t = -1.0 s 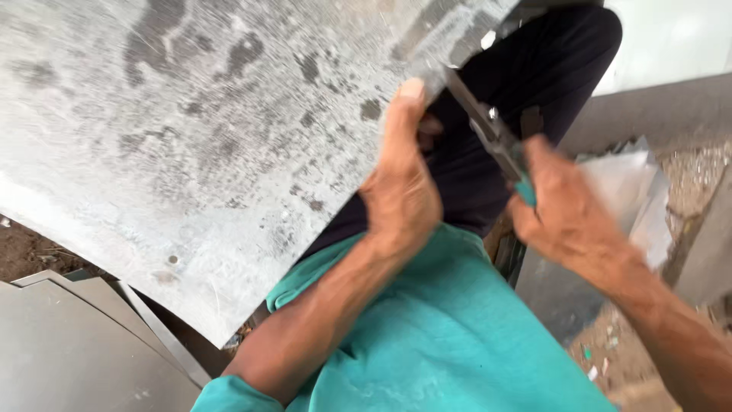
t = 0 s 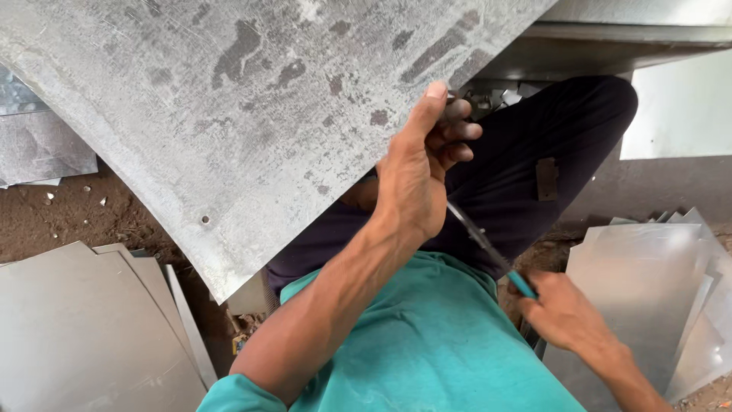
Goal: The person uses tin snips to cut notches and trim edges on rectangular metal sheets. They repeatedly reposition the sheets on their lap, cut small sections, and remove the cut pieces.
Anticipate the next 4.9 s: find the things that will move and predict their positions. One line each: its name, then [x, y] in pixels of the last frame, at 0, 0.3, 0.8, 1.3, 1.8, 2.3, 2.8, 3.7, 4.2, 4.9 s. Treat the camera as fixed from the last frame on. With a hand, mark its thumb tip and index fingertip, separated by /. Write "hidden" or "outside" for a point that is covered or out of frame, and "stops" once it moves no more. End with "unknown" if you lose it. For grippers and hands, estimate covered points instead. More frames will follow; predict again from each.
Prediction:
large mottled galvanized metal sheet: [252, 92] [252, 90] [249, 88] [259, 90] [257, 88] [271, 78] [247, 123] [296, 80] [300, 93] [319, 87]
tin snips with teal handles: [489, 250] [475, 257] [472, 251] [468, 252] [448, 264] stops
small brown metal template: [548, 179] [548, 179] [548, 179] [548, 179] [548, 179] [548, 179] [548, 179] [603, 127] [567, 112] [527, 95]
tiny metal offcut: hidden hidden hidden [454, 107] [466, 141] hidden hidden hidden hidden hidden
left hand: [432, 91]/[455, 99] [437, 94]/[443, 115] [454, 106]/[452, 104] [451, 131]/[450, 108] [455, 199]/[458, 137] [199, 156]/[195, 144] [147, 293]/[143, 281] [416, 173]/[407, 159] [407, 159]/[395, 150] [417, 159]/[410, 157]
right hand: [519, 296]/[528, 301] [507, 298]/[513, 295] [512, 299]/[515, 299] [505, 297]/[513, 292] [480, 240]/[495, 230] [526, 65]/[515, 82] [432, 189]/[433, 180] [598, 162]/[600, 158] [510, 133]/[497, 131] [537, 102]/[536, 90]

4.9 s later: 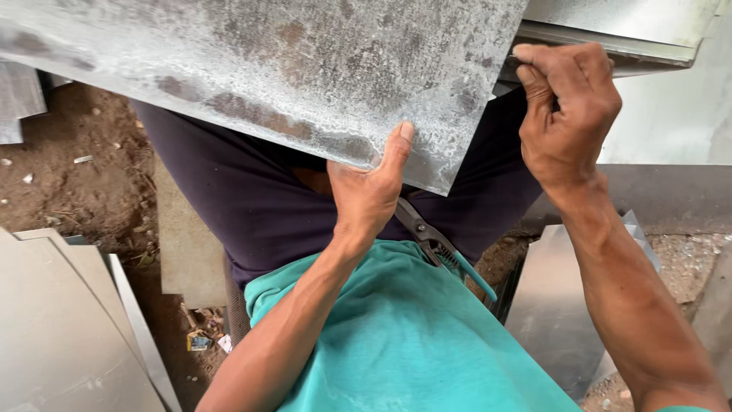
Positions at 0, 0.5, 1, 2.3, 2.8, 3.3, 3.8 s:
large mottled galvanized metal sheet: [303, 57] [300, 62] [243, 59] [341, 97] [348, 91] [172, 94] [164, 90]
tin snips with teal handles: [437, 243] [437, 243] [437, 243] [517, 217] [488, 244] [374, 214] [345, 212]
small brown metal template: [511, 69] [490, 81] [478, 191] stops
left hand: [408, 131]/[400, 131] [410, 123]/[397, 119] [390, 142]/[379, 137] [515, 160]/[507, 145] [430, 175]/[423, 161] [191, 207]/[199, 195] [188, 199]/[197, 200]
right hand: [526, 68]/[524, 55] [512, 79]/[499, 75] [472, 273]/[472, 234] [516, 285]/[501, 267] [497, 300]/[482, 291] [418, 289]/[394, 249] [392, 280]/[371, 244]

